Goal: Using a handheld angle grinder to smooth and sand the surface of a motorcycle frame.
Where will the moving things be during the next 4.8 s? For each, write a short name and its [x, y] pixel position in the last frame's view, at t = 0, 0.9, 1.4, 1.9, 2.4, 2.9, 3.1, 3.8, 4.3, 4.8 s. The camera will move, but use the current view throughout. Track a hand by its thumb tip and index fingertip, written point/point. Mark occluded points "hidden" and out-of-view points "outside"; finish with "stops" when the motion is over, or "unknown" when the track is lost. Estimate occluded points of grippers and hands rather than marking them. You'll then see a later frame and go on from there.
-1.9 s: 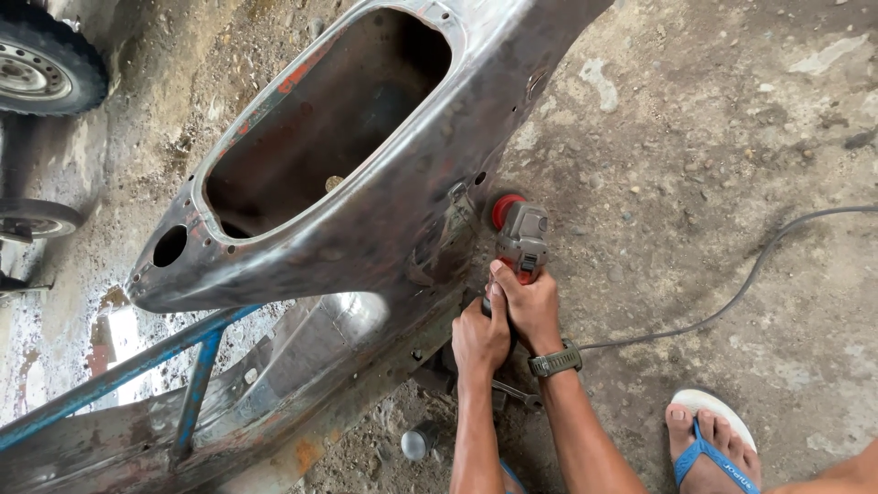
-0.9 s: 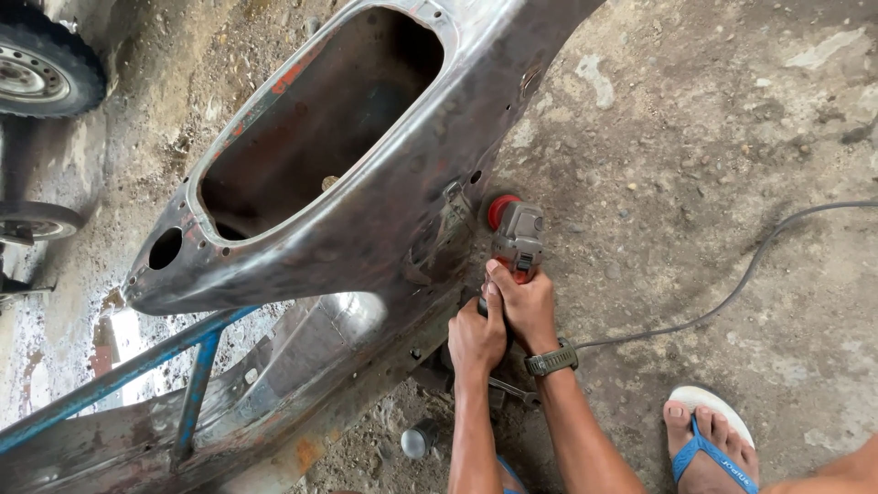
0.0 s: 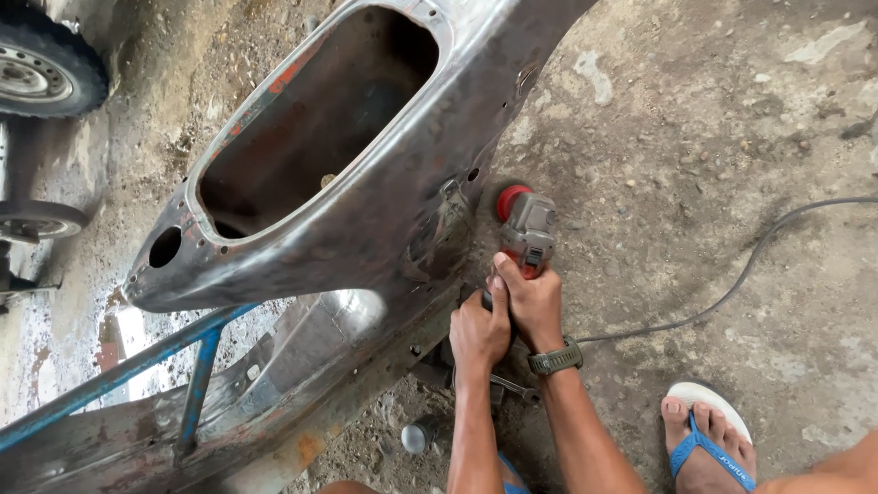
red and grey angle grinder: [525, 246] [506, 270] [504, 270] [503, 270] [506, 272] [503, 269] stops
left hand: [502, 281]/[499, 313] [483, 307]/[485, 331] [478, 309]/[484, 331] [479, 307]/[483, 332] [481, 309]/[484, 334] [477, 308]/[481, 333] stops
right hand: [493, 259]/[501, 267] [473, 281]/[483, 287] [469, 281]/[481, 287] [471, 282]/[481, 287] [475, 281]/[482, 288] [466, 282]/[475, 287] stops

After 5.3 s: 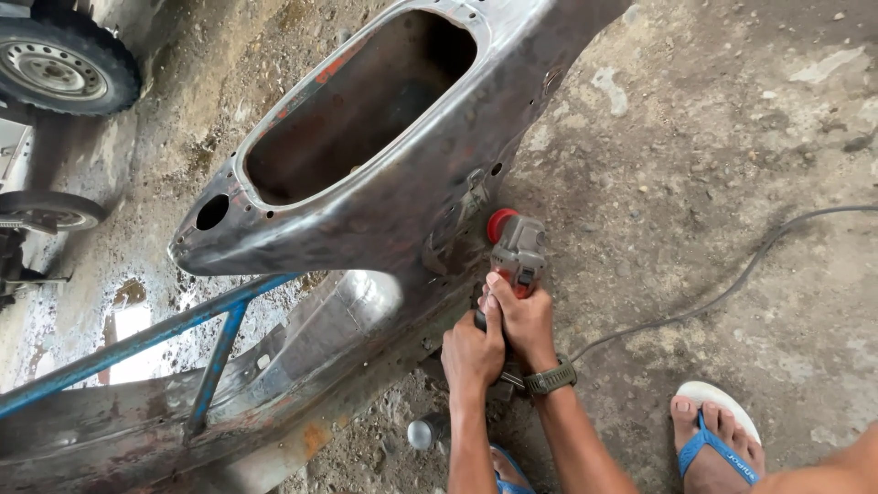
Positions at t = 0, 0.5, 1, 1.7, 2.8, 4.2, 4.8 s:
red and grey angle grinder: [516, 265] [526, 288] [519, 296] [508, 297] [504, 290] [506, 286] [507, 284]
left hand: [496, 303]/[494, 330] [517, 326]/[498, 354] [513, 327]/[494, 353] [507, 330]/[491, 357] [506, 324]/[486, 356] [505, 322]/[482, 349] [507, 320]/[483, 347]
right hand: [488, 274]/[490, 281] [516, 297]/[510, 310] [515, 300]/[502, 314] [504, 303]/[496, 314] [502, 303]/[492, 301] [503, 299]/[492, 299] [504, 296]/[493, 295]

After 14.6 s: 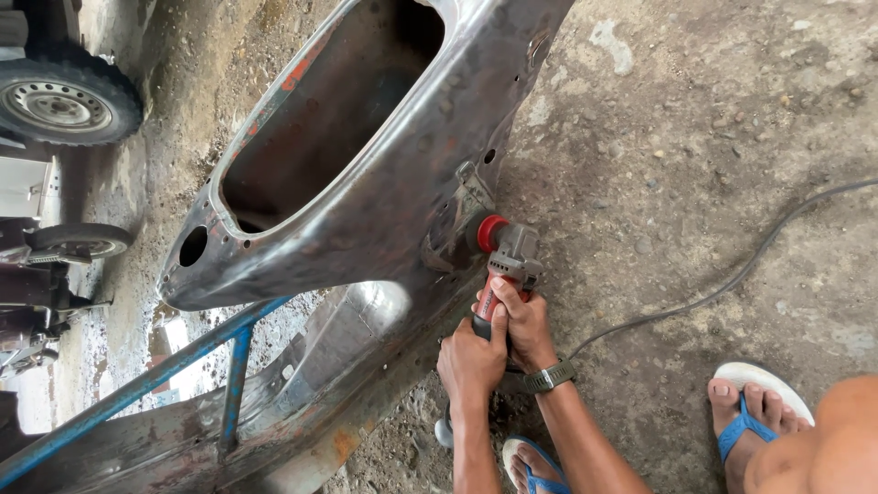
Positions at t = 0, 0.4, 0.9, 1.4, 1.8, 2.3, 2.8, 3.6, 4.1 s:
right hand: [496, 281]/[492, 288] [494, 281]/[491, 289] [495, 278]/[491, 289] [479, 280]/[473, 292] [491, 291]/[483, 290] [495, 288]/[486, 288] stops

